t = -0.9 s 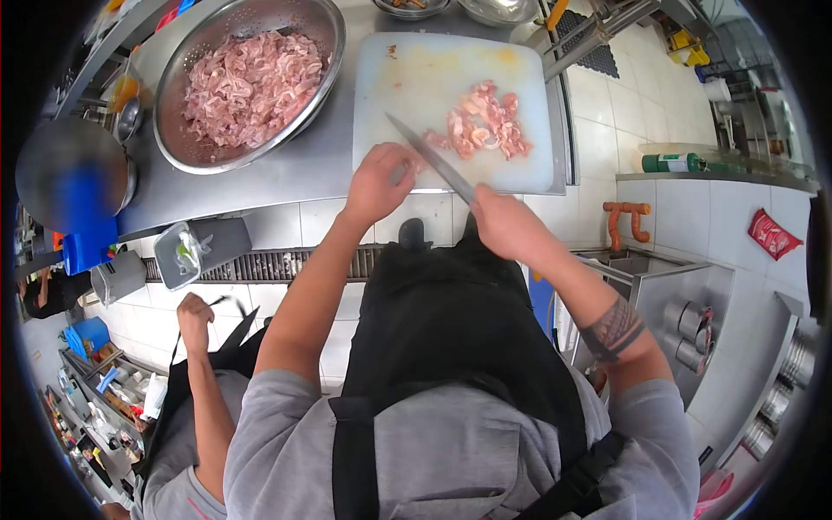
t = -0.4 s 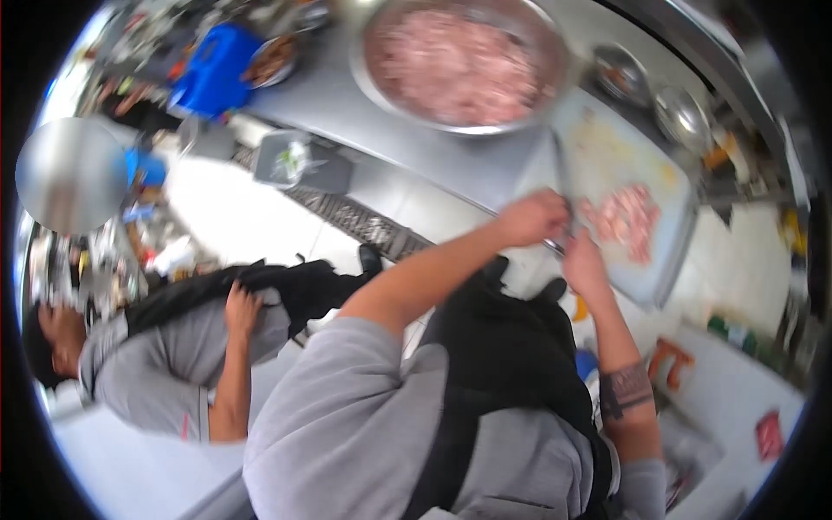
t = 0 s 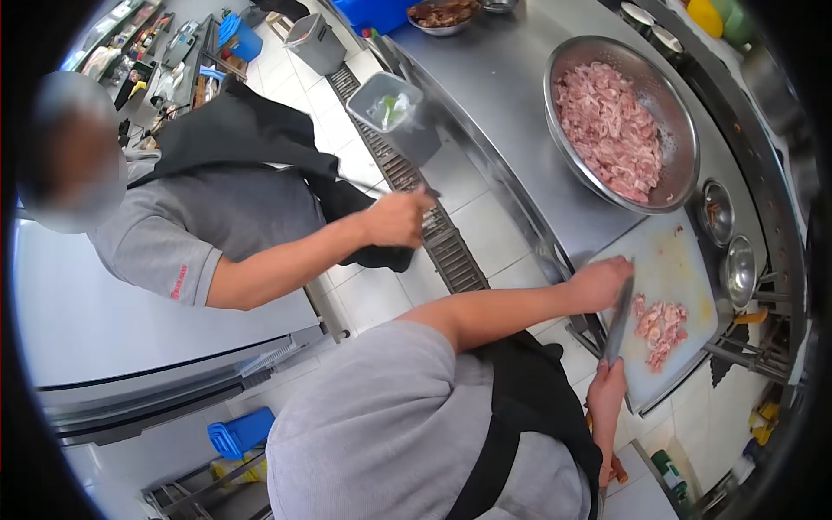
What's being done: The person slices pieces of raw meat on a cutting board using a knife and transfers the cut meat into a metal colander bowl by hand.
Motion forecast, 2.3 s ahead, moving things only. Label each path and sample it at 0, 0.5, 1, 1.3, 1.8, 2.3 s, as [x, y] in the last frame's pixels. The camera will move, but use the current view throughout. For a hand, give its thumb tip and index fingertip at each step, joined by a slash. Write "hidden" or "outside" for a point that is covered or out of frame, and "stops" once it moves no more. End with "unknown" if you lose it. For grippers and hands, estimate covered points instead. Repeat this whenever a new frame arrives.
large knife with yellow handle: [615, 338] [680, 372] [675, 381] [647, 376] [648, 323] [665, 319]
small pile of sliced raw meat: [660, 329] [660, 329] [660, 329] [657, 344] [682, 281] hidden
left hand: [612, 285]/[623, 274] [635, 327]/[652, 290] [664, 338]/[680, 290] [653, 360]/[678, 339] [688, 298]/[693, 288] [654, 117]/[650, 94]
right hand: [606, 362]/[608, 359] [665, 391]/[666, 394] [660, 400]/[661, 401] [634, 382]/[628, 388] [641, 317]/[633, 316] [653, 333]/[647, 341]

